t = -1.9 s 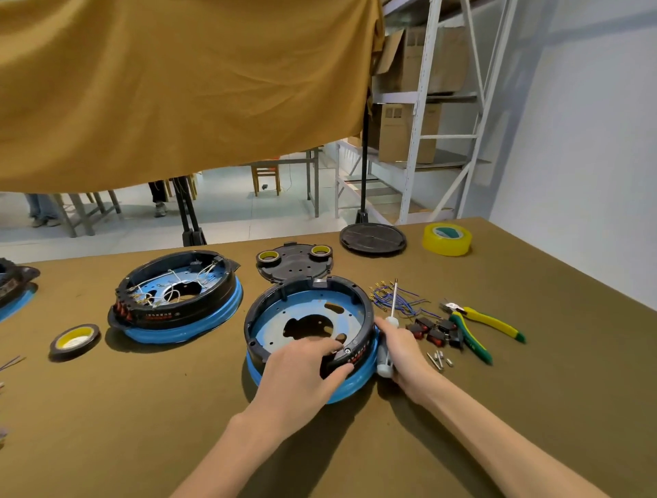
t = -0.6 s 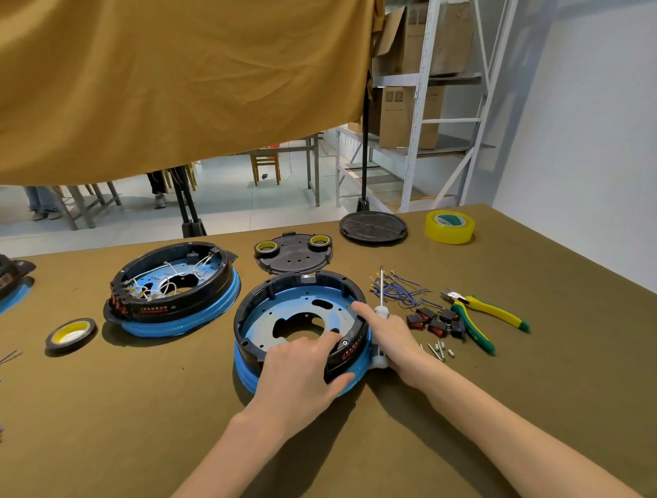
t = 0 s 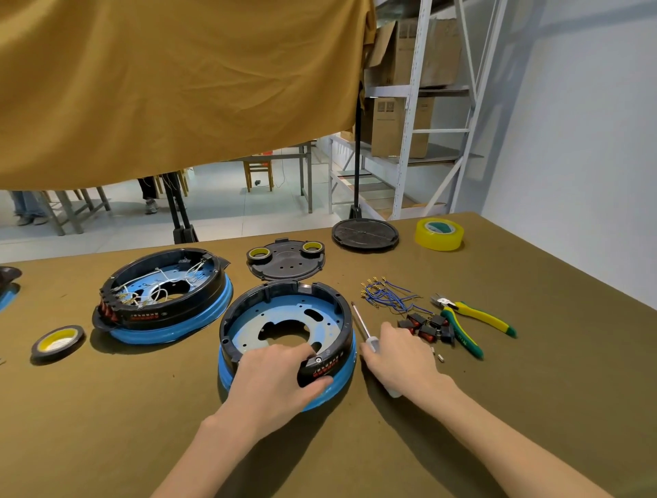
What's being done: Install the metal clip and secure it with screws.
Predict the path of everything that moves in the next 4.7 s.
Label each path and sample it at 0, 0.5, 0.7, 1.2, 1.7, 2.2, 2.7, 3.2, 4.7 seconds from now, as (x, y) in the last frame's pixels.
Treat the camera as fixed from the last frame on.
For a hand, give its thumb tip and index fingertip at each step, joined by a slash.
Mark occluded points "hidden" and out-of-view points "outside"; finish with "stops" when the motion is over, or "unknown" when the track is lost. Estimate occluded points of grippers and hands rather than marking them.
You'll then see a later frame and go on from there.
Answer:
gray-handled screwdriver: (374, 347) (381, 360) stops
small metal clip: hidden hidden hidden hidden (431, 349) (352, 313) (346, 312) (346, 312) (339, 297)
left hand: (337, 374)/(316, 358) (335, 375)/(315, 366) (335, 375)/(316, 364) (334, 375)/(317, 361) (338, 378)/(321, 358) (296, 373)/(284, 383) (350, 367)/(331, 346) (346, 384)/(336, 335) (336, 372)/(327, 338)
right hand: (362, 337)/(381, 345) (416, 345)/(419, 348) (405, 355)/(414, 359) (434, 355)/(430, 349) (423, 346)/(421, 344) (354, 315)/(350, 309) (354, 315)/(343, 309) (354, 312)/(344, 311) (345, 297)/(337, 293)

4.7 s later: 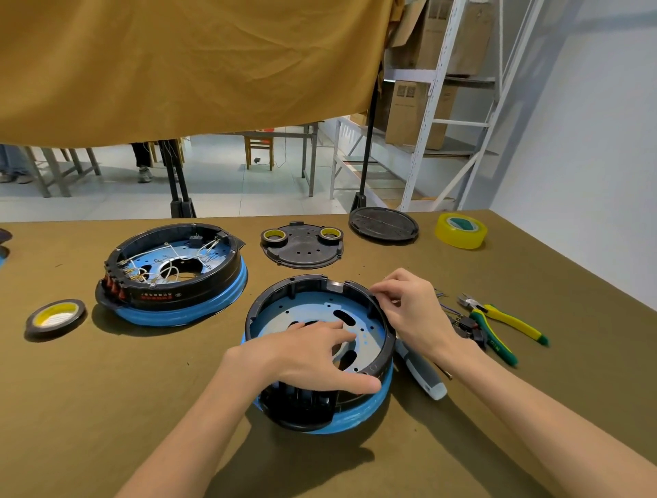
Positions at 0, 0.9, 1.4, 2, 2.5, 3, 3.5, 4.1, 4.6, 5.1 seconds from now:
left hand: (379, 376)/(356, 334) (391, 359)/(353, 334) (281, 302)/(265, 274) (272, 290)/(273, 306) (270, 292)/(273, 302) (274, 289)/(279, 295) (273, 290)/(278, 299) (273, 291)/(277, 303) (274, 291)/(277, 300) (362, 326)/(348, 325)
right hand: (378, 293)/(369, 287) (380, 291)/(371, 282) (379, 290)/(371, 285) (392, 285)/(377, 279) (377, 297)/(372, 292) (375, 285)/(371, 280) (368, 289)/(368, 285) (370, 288)/(369, 288) (369, 292)/(366, 289) (368, 289)/(372, 304)

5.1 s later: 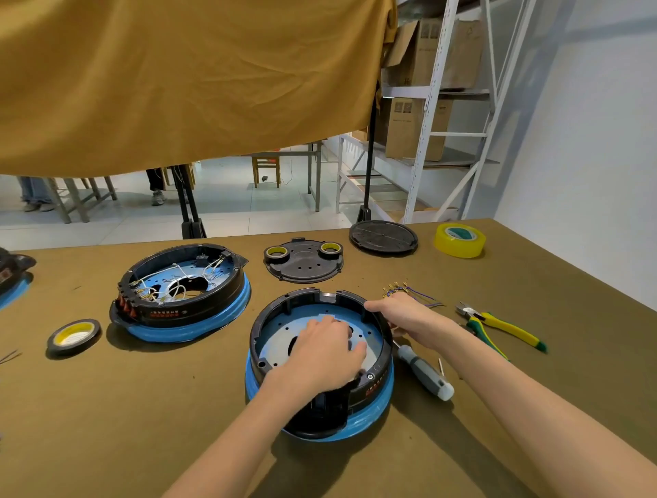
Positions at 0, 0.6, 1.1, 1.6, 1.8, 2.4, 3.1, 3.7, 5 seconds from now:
round black and blue housing: (320, 362) (320, 358) (315, 297) (301, 298) (304, 303) (293, 319) (320, 336) (331, 328) (344, 345)
left hand: (357, 337)/(345, 337) (346, 311)/(347, 296) (308, 257)/(321, 261) (276, 313)/(286, 327) (267, 323)/(269, 331) (270, 346)/(267, 360) (268, 329)/(260, 345) (272, 315)/(269, 328) (274, 324)/(281, 342)
right hand: (364, 301)/(369, 316) (361, 293)/(363, 313) (325, 267)/(344, 228) (294, 333)/(307, 278) (285, 344)/(295, 294) (283, 387)/(268, 338) (366, 325)/(378, 305) (442, 356)/(448, 352) (281, 319)/(277, 324)

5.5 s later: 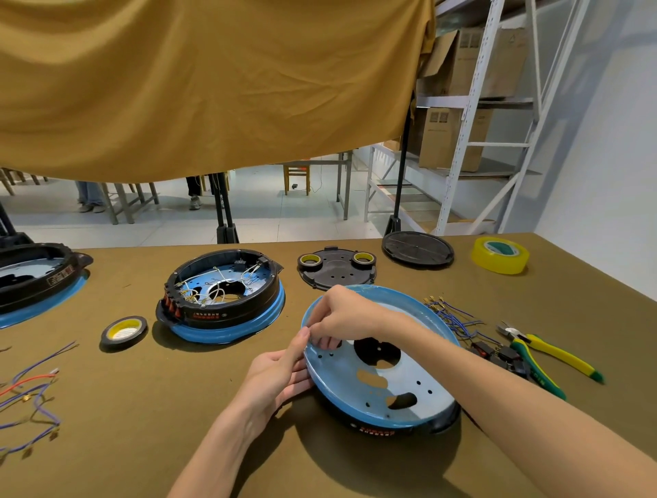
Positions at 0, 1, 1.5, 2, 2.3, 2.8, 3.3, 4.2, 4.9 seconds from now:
round black and blue housing: (380, 358) (381, 359) (382, 360) (383, 360) (383, 360) (382, 360) (383, 361) (357, 359) (367, 361)
gray-handled screwdriver: hidden hidden hidden hidden hidden hidden hidden (469, 354) (368, 321)
left hand: (312, 333)/(314, 351) (314, 335)/(316, 355) (310, 331)/(318, 354) (310, 330)/(318, 353) (310, 331)/(318, 353) (309, 331)/(314, 353) (312, 332)/(310, 353) (294, 339)/(296, 347) (291, 323)/(305, 342)
right hand: (314, 329)/(312, 333) (317, 332)/(318, 338) (313, 331)/(313, 339) (310, 329)/(310, 335) (310, 338)/(306, 337) (305, 337)/(312, 339) (305, 332)/(309, 332) (464, 353)/(472, 360) (364, 320)/(369, 318)

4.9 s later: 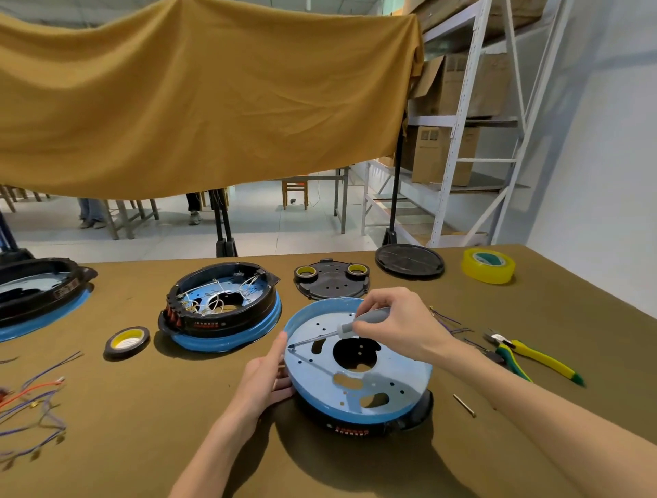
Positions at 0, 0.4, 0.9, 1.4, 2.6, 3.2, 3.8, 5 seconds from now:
round black and blue housing: (357, 366) (358, 365) (363, 369) (368, 370) stops
gray-handled screwdriver: (354, 325) (354, 322) (335, 302) (307, 291) (312, 294) (310, 297) stops
small silver screw: (292, 347) (292, 347) (297, 353) (299, 360) stops
left hand: (285, 330)/(298, 349) (284, 331)/(298, 352) (295, 338)/(299, 360) (293, 339)/(297, 367) (296, 340)/(296, 365) (297, 341)/(296, 365) (296, 341)/(295, 365) (296, 342)/(287, 363)
right hand: (352, 326)/(357, 323) (352, 321)/(357, 317) (330, 306)/(331, 295) (292, 275)/(296, 257) (294, 279)/(301, 256) (291, 283)/(297, 261) (299, 289)/(295, 263) (293, 284)/(302, 268)

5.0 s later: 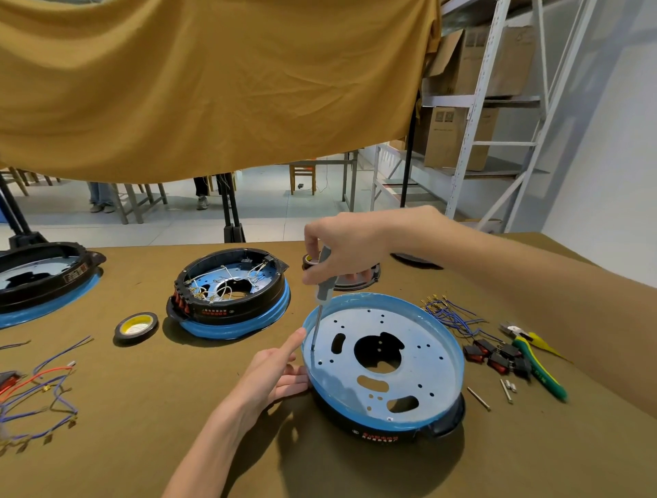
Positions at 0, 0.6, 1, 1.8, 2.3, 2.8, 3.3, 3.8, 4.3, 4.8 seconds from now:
round black and blue housing: (383, 366) (382, 367) (386, 367) (387, 375) (386, 376) (386, 377) (384, 376) (391, 348) (430, 317) (455, 325)
gray-handled screwdriver: (324, 290) (321, 292) (320, 289) (319, 294) (320, 296) (320, 299) (324, 303) (405, 313) (449, 285) (521, 258)
left hand: (307, 332)/(297, 352) (307, 330)/(295, 347) (309, 331)/(297, 350) (310, 333)/(288, 350) (310, 333)/(284, 350) (310, 333)/(285, 350) (305, 326)/(293, 351) (317, 330)/(319, 325) (364, 299)/(361, 273) (465, 319)/(455, 272)
right hand: (305, 273)/(314, 256) (297, 267)/(316, 257) (314, 278)/(311, 258) (309, 280)/(313, 267) (303, 277)/(323, 269) (313, 289)/(319, 274) (312, 290)/(326, 287) (387, 343)/(399, 344) (420, 335)/(427, 317) (493, 287)/(468, 283)

